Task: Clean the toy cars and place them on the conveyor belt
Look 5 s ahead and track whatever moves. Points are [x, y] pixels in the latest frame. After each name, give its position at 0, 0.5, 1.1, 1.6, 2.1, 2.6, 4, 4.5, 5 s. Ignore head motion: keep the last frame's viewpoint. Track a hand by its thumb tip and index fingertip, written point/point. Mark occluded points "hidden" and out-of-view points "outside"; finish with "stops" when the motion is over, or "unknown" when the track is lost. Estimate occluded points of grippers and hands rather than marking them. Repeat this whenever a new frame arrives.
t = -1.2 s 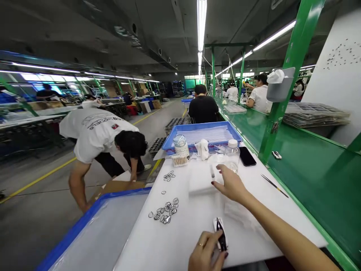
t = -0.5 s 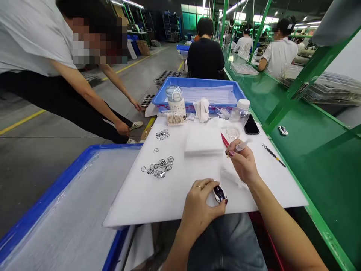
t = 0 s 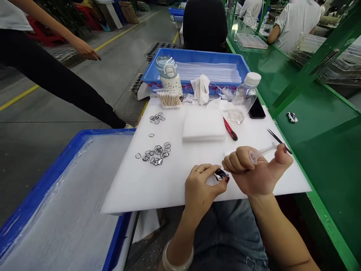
black and white toy car: [221, 175] [219, 176] [219, 176] [220, 176] [221, 184] [218, 177] hidden [230, 180] hidden
black and white toy car: [292, 117] [292, 117] [292, 117] [292, 117] [292, 117] [307, 128] [262, 145] stops
clear plastic syringe: [255, 155] [247, 158] [250, 161] [248, 164] [221, 112] stops
white wiping cloth: [236, 162] [236, 162] [236, 162] [236, 162] [236, 162] [236, 162] [261, 177] [256, 172] [228, 169]
left hand: [220, 177]/[221, 168] [219, 177]/[221, 171] [219, 176]/[220, 171] [220, 176]/[221, 170] [218, 189]/[222, 175] [214, 183]/[222, 169] [253, 159]/[249, 167] [242, 155]/[208, 132] [183, 143]/[186, 147]
right hand: [285, 140]/[254, 169] [266, 146]/[245, 170] [270, 151]/[248, 173] [270, 161]/[249, 183] [284, 112]/[276, 110] [303, 127]/[305, 123] [296, 153]/[265, 161] [303, 162]/[288, 162] [275, 177]/[263, 162]

